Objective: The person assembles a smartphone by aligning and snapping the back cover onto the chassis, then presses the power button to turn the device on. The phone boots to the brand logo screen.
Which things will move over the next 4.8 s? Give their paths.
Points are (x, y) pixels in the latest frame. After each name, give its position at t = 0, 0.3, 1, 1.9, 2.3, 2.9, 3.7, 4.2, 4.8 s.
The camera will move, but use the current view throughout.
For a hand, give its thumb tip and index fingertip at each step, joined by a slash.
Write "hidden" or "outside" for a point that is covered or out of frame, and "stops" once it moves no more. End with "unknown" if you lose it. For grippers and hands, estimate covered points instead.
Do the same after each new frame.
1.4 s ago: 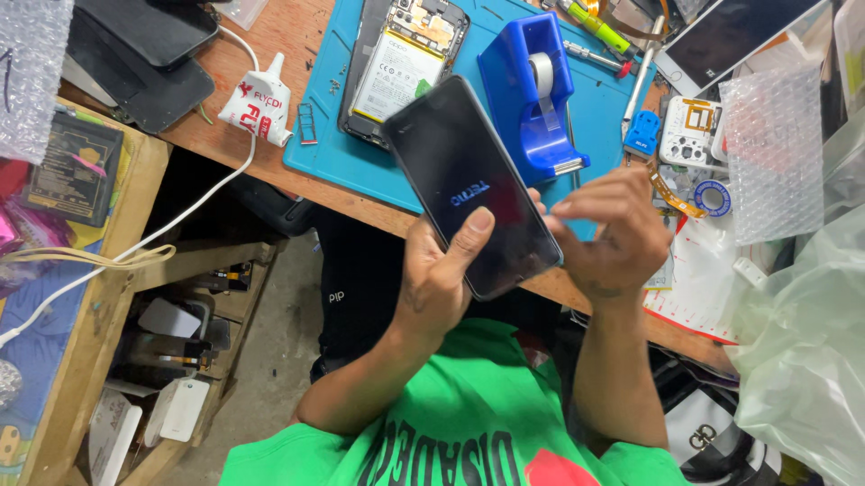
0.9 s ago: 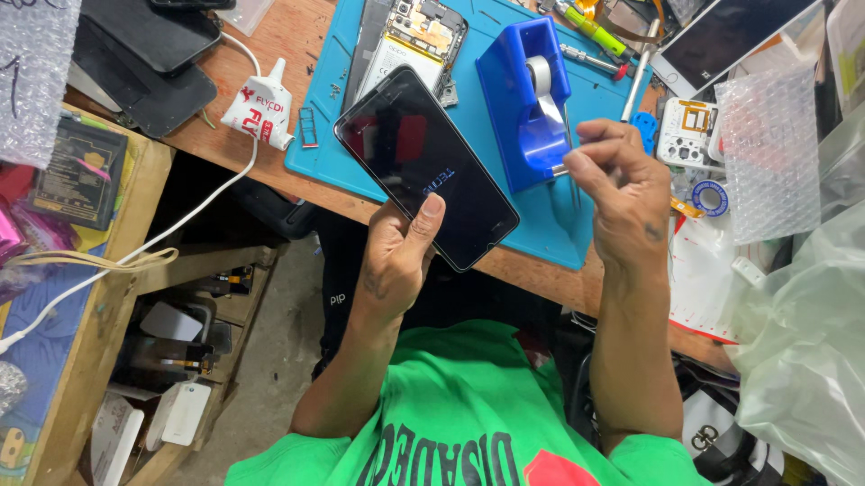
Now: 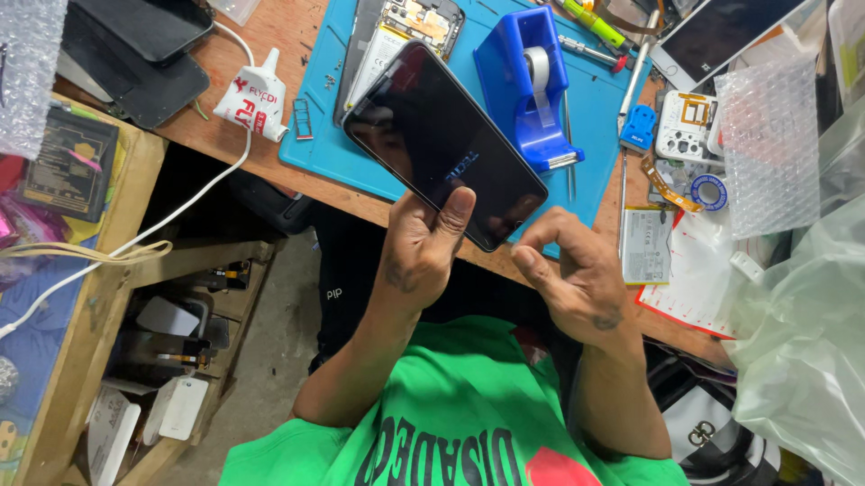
black Tecno smartphone: (445, 146) (447, 150) (445, 156) (508, 209) (442, 155) (419, 170) (247, 238) (251, 242) (262, 197)
small SIM card tray: (301, 119) (301, 119) (301, 119) (301, 119) (301, 119) (301, 119) (301, 119) (323, 119) (405, 225)
left hand: (466, 190)/(478, 201) (472, 197)/(472, 223) (463, 200)/(470, 235) (487, 220)/(509, 207) (456, 200)/(466, 179) (463, 219)/(465, 192) (295, 266)/(284, 245) (296, 263)/(289, 259) (302, 237)/(296, 201)
right hand: (518, 252)/(524, 253) (506, 240)/(523, 247) (511, 242)/(517, 227) (536, 238)/(558, 246) (526, 236)/(529, 225) (588, 165)/(592, 142) (386, 115)/(383, 99) (313, 138)/(302, 97) (403, 223)/(398, 209)

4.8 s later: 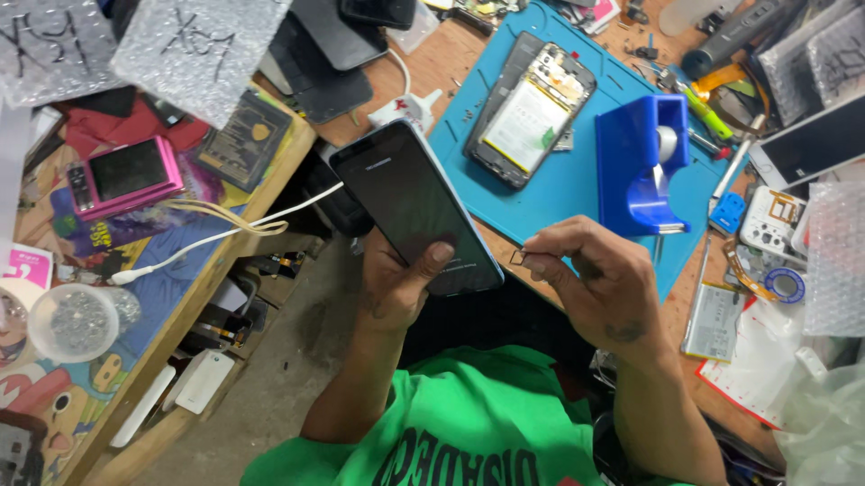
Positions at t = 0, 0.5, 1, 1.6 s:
black Tecno smartphone: (418, 207) (495, 216) (522, 230) (535, 239)
small SIM card tray: (522, 258) (558, 278) (572, 285) (568, 290)
left hand: (447, 248)/(440, 216) (526, 257)/(520, 240) (552, 270)/(548, 242) (556, 275)/(551, 247)
right hand: (532, 257)/(534, 243) (569, 283)/(575, 270) (587, 291)/(595, 278) (577, 304)/(588, 283)

